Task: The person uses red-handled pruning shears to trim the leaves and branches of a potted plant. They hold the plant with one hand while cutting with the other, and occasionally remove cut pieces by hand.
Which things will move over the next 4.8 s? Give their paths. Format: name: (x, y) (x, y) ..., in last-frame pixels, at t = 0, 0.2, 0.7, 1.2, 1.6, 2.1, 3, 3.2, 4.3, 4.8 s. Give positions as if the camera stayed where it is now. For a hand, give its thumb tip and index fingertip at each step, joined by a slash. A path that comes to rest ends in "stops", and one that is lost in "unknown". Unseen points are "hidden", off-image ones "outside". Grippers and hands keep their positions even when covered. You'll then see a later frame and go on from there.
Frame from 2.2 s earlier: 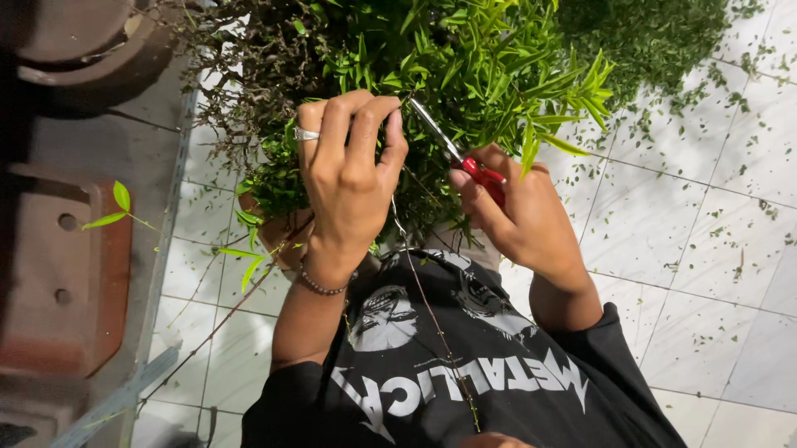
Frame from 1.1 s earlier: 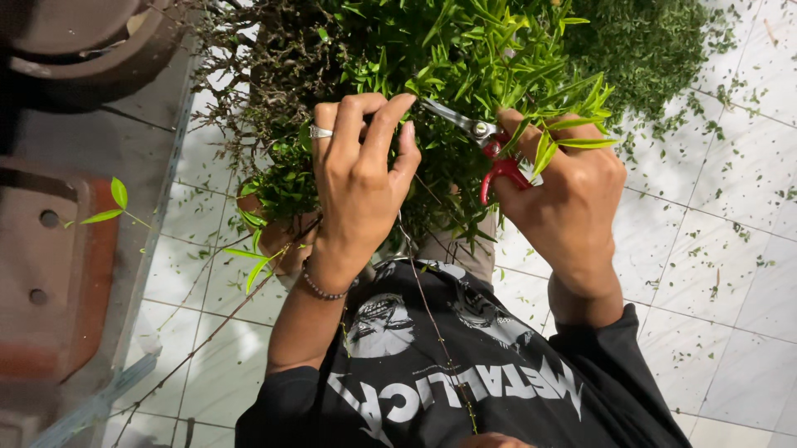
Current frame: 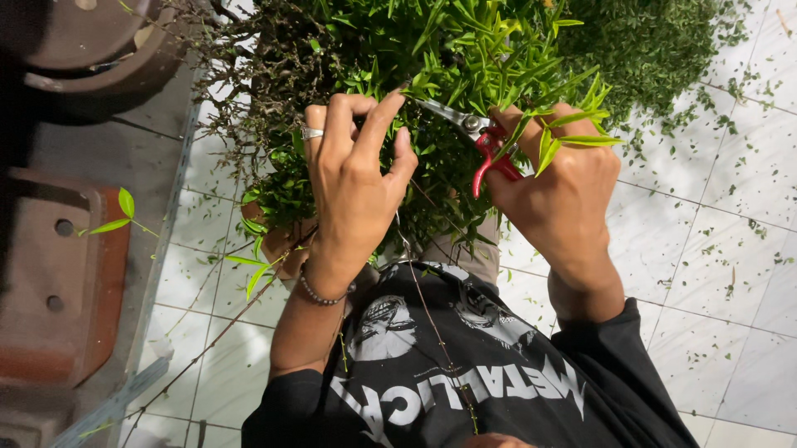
red-handled pruning shears: (482, 133) (482, 132) (526, 136) (568, 187) (558, 193) (566, 202) (543, 240) (494, 292) (509, 170) (499, 164)
left hand: (399, 130)/(398, 96) (398, 129)/(401, 92) (395, 125)/(424, 77) (399, 96)/(430, 80) (401, 95)/(400, 82) (247, 178)/(254, 175) (136, 350)/(30, 350) (454, 315)/(450, 280) (429, 172)/(449, 139) (421, 167)/(443, 136)
right hand: (495, 140)/(501, 114) (495, 135)/(503, 114) (533, 160)/(545, 121) (572, 206)/(574, 171) (562, 212)/(562, 176) (559, 206)/(562, 190) (526, 240)/(532, 211) (495, 296)/(473, 263) (524, 198)/(528, 158) (519, 181)/(535, 189)

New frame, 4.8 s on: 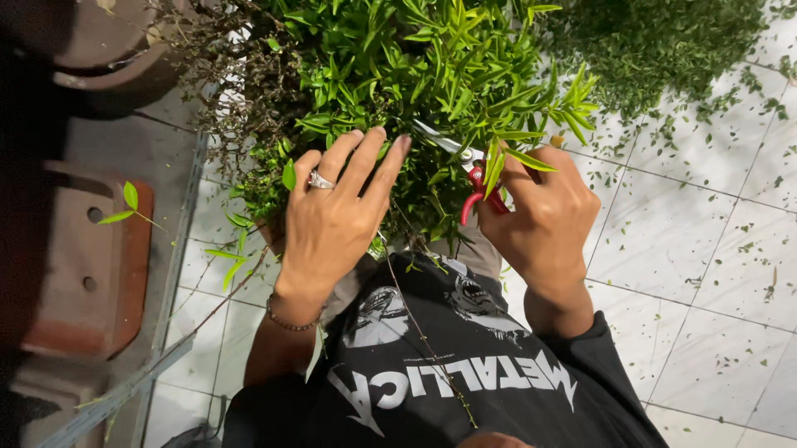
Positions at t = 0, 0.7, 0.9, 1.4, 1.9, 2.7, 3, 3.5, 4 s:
red-handled pruning shears: (474, 165) (476, 174) (479, 168) (476, 168) (475, 168) (475, 168) (475, 168) (470, 198) (460, 187)
right hand: (496, 183)/(510, 192) (506, 189)/(510, 182) (516, 187)/(513, 183) (505, 192)/(511, 189) (501, 188)/(511, 187) (495, 198)/(493, 154) (497, 186)/(492, 167) (463, 211)/(476, 248) (452, 197)/(472, 243)

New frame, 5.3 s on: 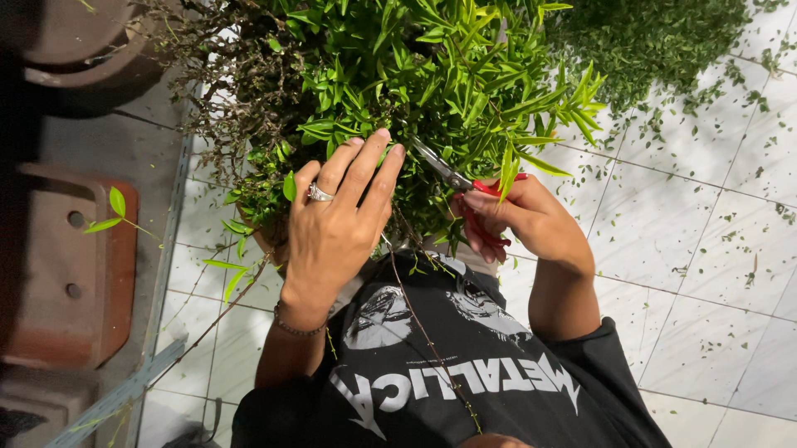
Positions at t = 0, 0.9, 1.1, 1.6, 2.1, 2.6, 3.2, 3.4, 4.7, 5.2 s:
red-handled pruning shears: (463, 187) (458, 190) (466, 189) (481, 173) (474, 166) (484, 171) (484, 169) (482, 170) (480, 171) (471, 169)
right hand: (471, 200)/(462, 222) (469, 193)/(449, 226) (472, 202)/(455, 230) (499, 187)/(513, 186) (498, 187)/(498, 157) (498, 193)/(525, 205) (498, 184)/(510, 180) (496, 197)/(501, 155) (517, 177)/(499, 154) (523, 184)/(511, 203)

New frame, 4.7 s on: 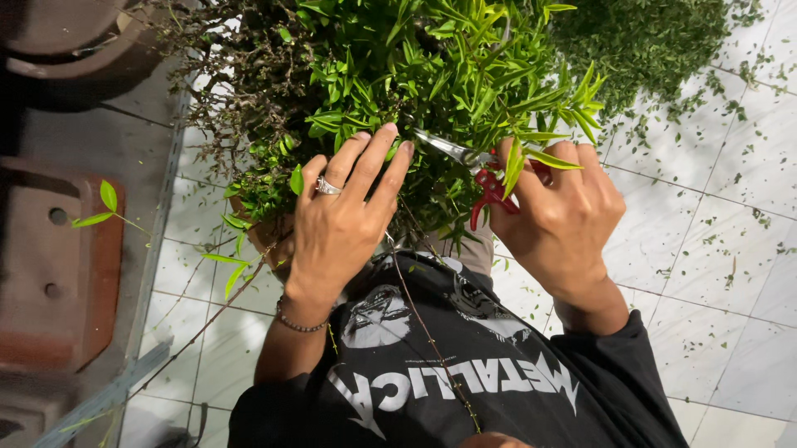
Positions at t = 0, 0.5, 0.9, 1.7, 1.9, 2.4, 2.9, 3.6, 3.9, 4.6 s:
red-handled pruning shears: (481, 167) (473, 165) (481, 155) (475, 154) (476, 151) (475, 153) (477, 151) (476, 150) (476, 152) (509, 183)
left hand: (391, 177)/(407, 147) (392, 177)/(408, 145) (388, 177)/(408, 146) (389, 176)/(408, 145) (388, 177)/(407, 146) (389, 176)/(408, 146) (390, 177)/(407, 145) (391, 173)/(409, 145) (389, 175)/(408, 146) (388, 114)/(392, 106)
right hand: (517, 173)/(501, 149) (524, 180)/(512, 199) (500, 180)/(505, 144) (497, 181)/(497, 142) (499, 172)/(497, 147) (497, 180)/(495, 144) (494, 187)/(496, 143) (493, 184)/(496, 140) (492, 178)/(493, 144) (525, 219)/(522, 166)

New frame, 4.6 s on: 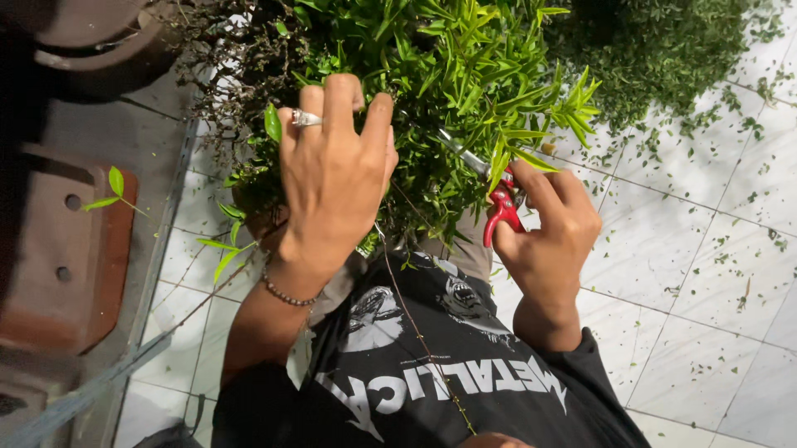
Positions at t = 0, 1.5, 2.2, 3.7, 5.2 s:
red-handled pruning shears: (496, 184) (484, 162) (485, 191) (562, 231) (475, 208)
left hand: (375, 110)/(378, 103) (382, 147)/(377, 136) (412, 133)/(388, 127) (192, 299)/(203, 284) (391, 166)/(387, 151)
right hand: (511, 221)/(508, 168) (513, 170)/(510, 161) (504, 225)/(497, 177) (532, 229)/(528, 205) (487, 213)/(496, 192)

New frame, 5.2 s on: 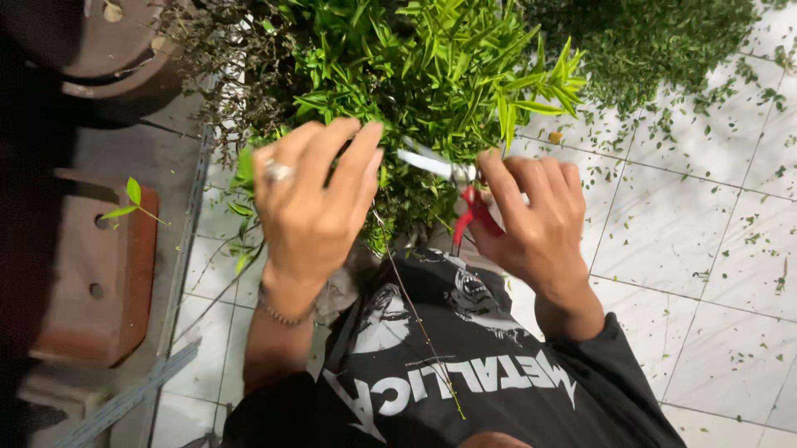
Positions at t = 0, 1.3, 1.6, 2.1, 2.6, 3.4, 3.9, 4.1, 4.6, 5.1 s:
red-handled pruning shears: (464, 182) (430, 135) (429, 134) (428, 132) (426, 130) (433, 144) (430, 145) (427, 143) (450, 150) (430, 158)
left hand: (377, 144)/(369, 127) (353, 109)/(351, 106) (355, 108)/(353, 105) (357, 110)/(355, 107) (356, 112)/(354, 109) (354, 112)/(350, 107) (350, 112)/(348, 104) (349, 112)/(349, 103) (372, 123)/(363, 99) (347, 114)/(344, 105)
right hand: (477, 186)/(483, 163) (452, 131)/(450, 118) (449, 132)/(449, 114) (448, 128)/(449, 108) (441, 129)/(443, 109) (459, 145)/(458, 122) (459, 148)/(453, 131) (454, 141)/(447, 123) (461, 162)/(464, 136) (425, 171)/(430, 178)

